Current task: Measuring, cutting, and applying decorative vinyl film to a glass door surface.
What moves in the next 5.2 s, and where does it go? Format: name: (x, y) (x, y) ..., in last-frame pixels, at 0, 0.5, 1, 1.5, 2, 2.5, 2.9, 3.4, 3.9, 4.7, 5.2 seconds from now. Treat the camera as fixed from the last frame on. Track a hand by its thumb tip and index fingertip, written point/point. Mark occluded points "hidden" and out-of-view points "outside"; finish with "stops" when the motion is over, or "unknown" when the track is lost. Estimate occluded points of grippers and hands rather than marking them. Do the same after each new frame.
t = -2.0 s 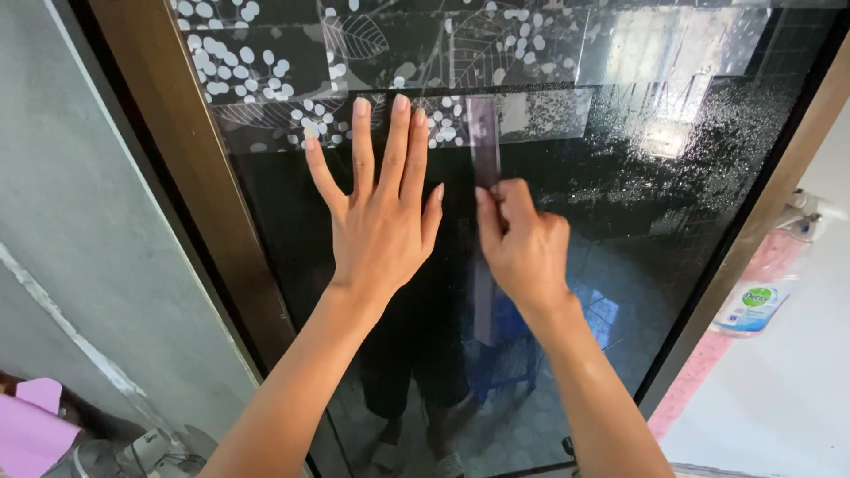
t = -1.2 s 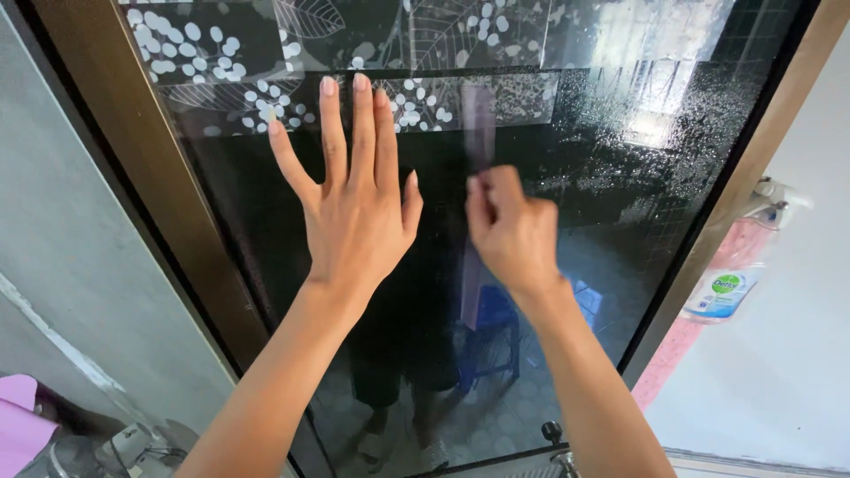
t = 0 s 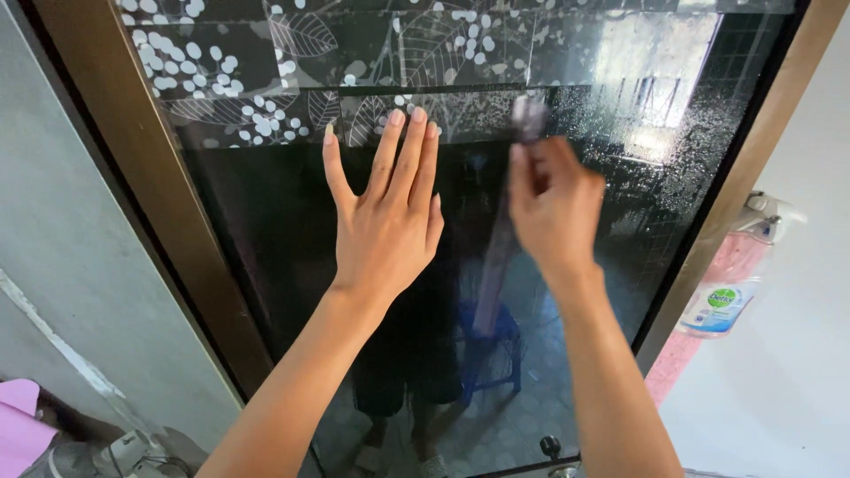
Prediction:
translucent purple ruler: (506, 216) (493, 211) (500, 207) (488, 239) (490, 234) (501, 226) (517, 212) (494, 221) (515, 205) (492, 217) (509, 214)
left hand: (433, 189)/(433, 125) (429, 187)/(415, 122) (437, 190)/(416, 122) stops
right hand: (518, 147)/(524, 167) (502, 142)/(523, 172) (509, 141)/(527, 171) (475, 185)/(486, 194) (477, 180)/(489, 194) (501, 166)/(510, 186) (526, 145)/(530, 165) (494, 147)/(507, 171) (526, 135)/(546, 172) (498, 144)/(522, 179) (527, 145)/(545, 181)

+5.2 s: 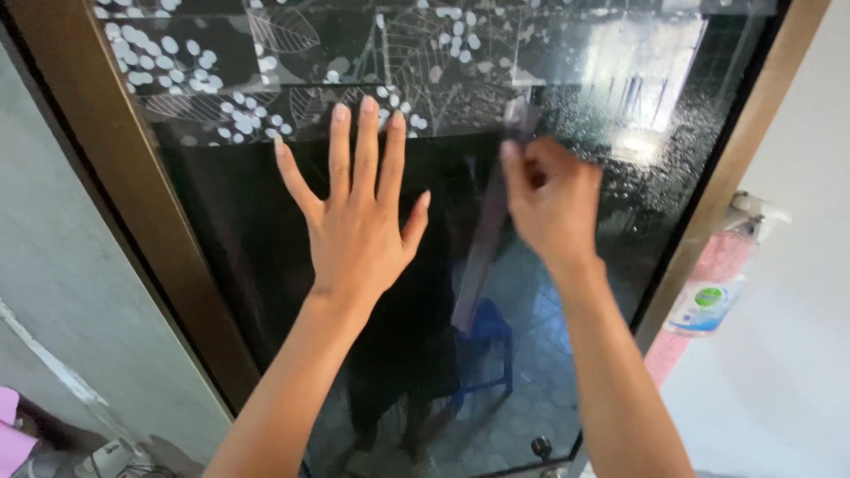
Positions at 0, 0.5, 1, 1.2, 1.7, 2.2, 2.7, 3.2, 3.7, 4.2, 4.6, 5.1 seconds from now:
translucent purple ruler: (493, 216) (528, 292) (457, 352) (426, 375) (378, 457) outside outside outside outside (432, 458) (474, 370) (495, 337)
Dettol spray bottle: (715, 275) (715, 275) (714, 278) (742, 283) (742, 361) (728, 445) outside outside outside outside (822, 424) (841, 400)
left hand: (429, 185)/(399, 115) (557, 309)/(509, 228) (487, 340)/(483, 348) (454, 356)/(456, 368) (400, 430)/(409, 455) outside outside outside outside (458, 431)/(465, 446) (498, 334)/(503, 348) (515, 302)/(518, 317)
right hand: (511, 147)/(529, 183) (554, 253)/(561, 293) (726, 237)/(771, 235) (772, 221)/(776, 243) (775, 281)/(784, 257) (817, 337)/outside outside outside outside outside/(807, 444) outside/(844, 400) outside/(842, 385)

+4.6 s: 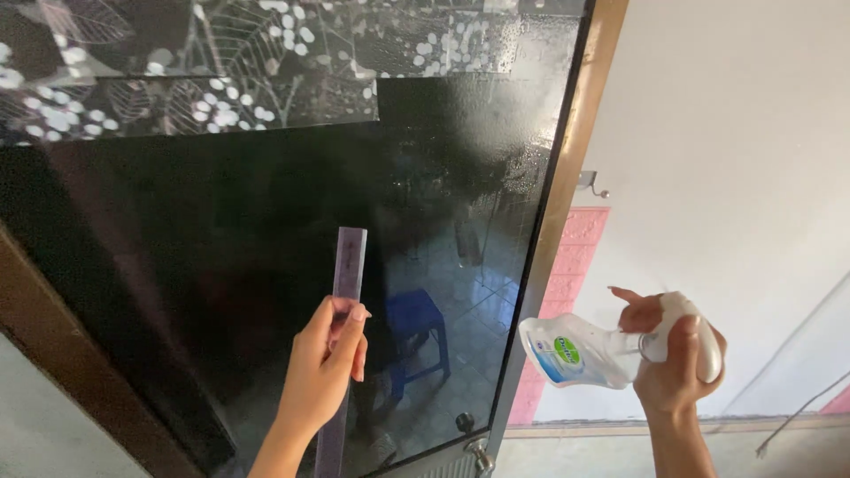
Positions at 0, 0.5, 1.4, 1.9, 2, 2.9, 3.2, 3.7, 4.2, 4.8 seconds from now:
translucent purple ruler: (340, 349) (363, 316) (365, 309) (354, 318) (351, 323) (534, 410) outside outside outside outside
Dettol spray bottle: (604, 351) (612, 343) (585, 345) (622, 247) (611, 240) (577, 242) stops
left hand: (361, 312)/(371, 326) (378, 281)/(386, 295) (380, 271)/(388, 288) (367, 284)/(377, 299) (365, 290)/(374, 304) (547, 410)/(561, 428) outside outside outside outside
right hand: (690, 320)/(636, 331) (690, 314)/(639, 320) (650, 307)/(601, 317) (642, 159)/(642, 162) (619, 150)/(624, 148) outside outside unknown

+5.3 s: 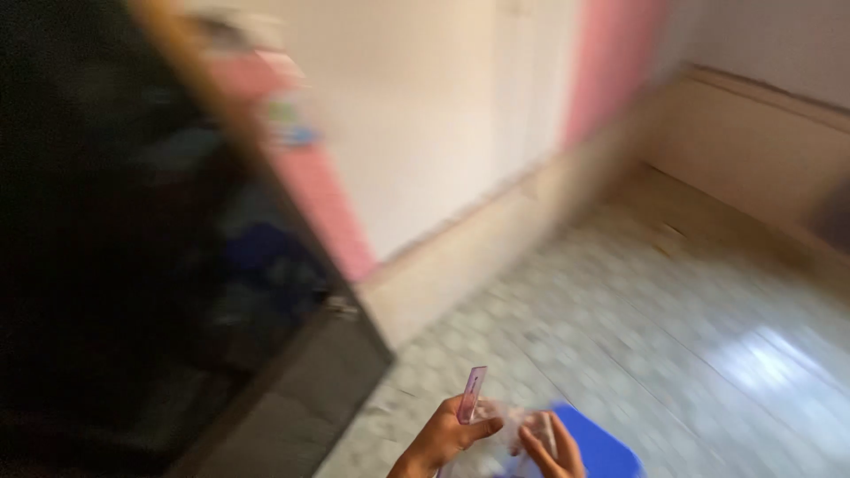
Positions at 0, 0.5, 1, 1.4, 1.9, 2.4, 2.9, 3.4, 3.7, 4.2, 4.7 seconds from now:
translucent purple ruler: (465, 418) (137, 366) outside outside outside outside (90, 80) (110, 61) (115, 59) (76, 85) (20, 87)
long floral vinyl film strip: (505, 428) (215, 336) (54, 89) outside outside outside (9, 10) stops
left hand: (503, 422)/(503, 411) (187, 355)/(187, 341) outside outside outside outside outside outside outside (31, 75)/outside outside
right hand: (520, 429)/(520, 423) (281, 323)/(295, 319) (115, 58)/(93, 45) outside (55, 35)/(27, 17) (64, 62)/(22, 19) (62, 18)/(65, 5) outside/(101, 8) outside/(114, 10) (40, 18)/(64, 48) outside

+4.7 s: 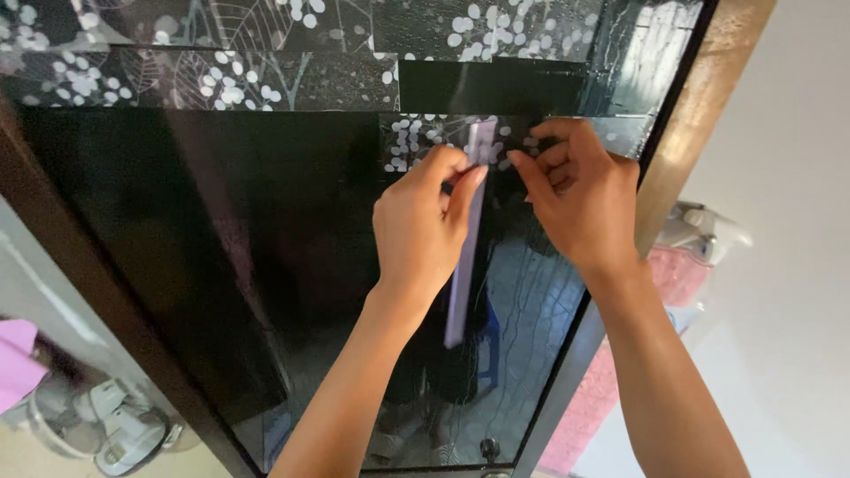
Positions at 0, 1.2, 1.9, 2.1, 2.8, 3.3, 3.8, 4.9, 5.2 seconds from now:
translucent purple ruler: (467, 232) (502, 290) (673, 273) (682, 270) (685, 253) (694, 243) (695, 241) (701, 234) (700, 235)
long floral vinyl film strip: (515, 142) (515, 142) (514, 146) (525, 137) (529, 107) (529, 96) (530, 94) stops
left hand: (488, 172)/(466, 174) (526, 259)/(525, 252) (493, 230)/(477, 158) (501, 221)/(491, 150) (504, 193)/(496, 120) (504, 185)/(495, 106) (501, 184)/(494, 105) (516, 138)/(495, 63) (505, 150)/(473, 75)
right hand: (516, 152)/(536, 139) (524, 242)/(516, 238) (601, 204)/(582, 160) (593, 192)/(591, 147) (601, 167)/(603, 117) (609, 157)/(607, 106) (610, 156)/(605, 104) (618, 146)/(612, 100) (616, 148)/(611, 101)

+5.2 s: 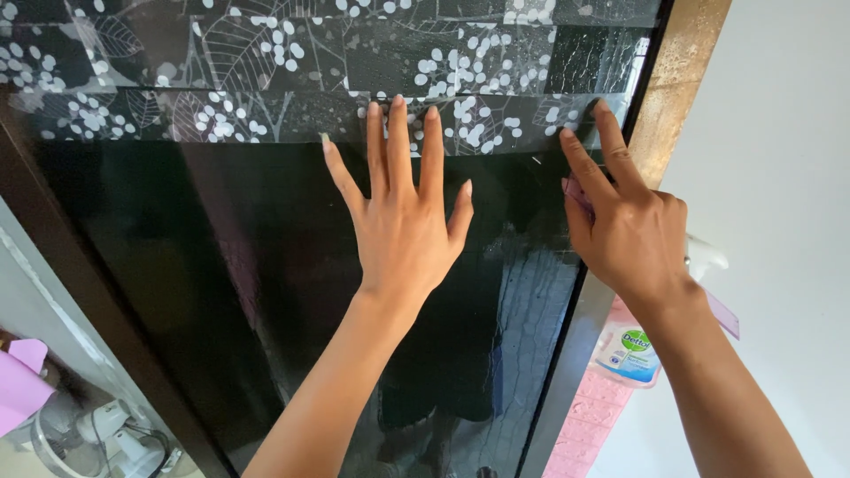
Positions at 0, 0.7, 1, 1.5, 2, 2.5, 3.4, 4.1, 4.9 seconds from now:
translucent purple ruler: (652, 258) (657, 255) (660, 256) (663, 257) (661, 257) (631, 280) outside hidden hidden
long floral vinyl film strip: (494, 125) (494, 126) (494, 126) (494, 126) (494, 127) (474, 126) hidden hidden hidden
left hand: (467, 178)/(432, 112) (453, 185)/(431, 112) (452, 185)/(426, 114) (455, 182)/(431, 110) (455, 188)/(427, 117) (405, 214)/(379, 150) outside unknown
right hand: (572, 176)/(564, 133) (587, 178)/(583, 139) (592, 181)/(587, 144) (595, 181)/(589, 142) (593, 185)/(596, 145) (584, 234)/(591, 197) unknown

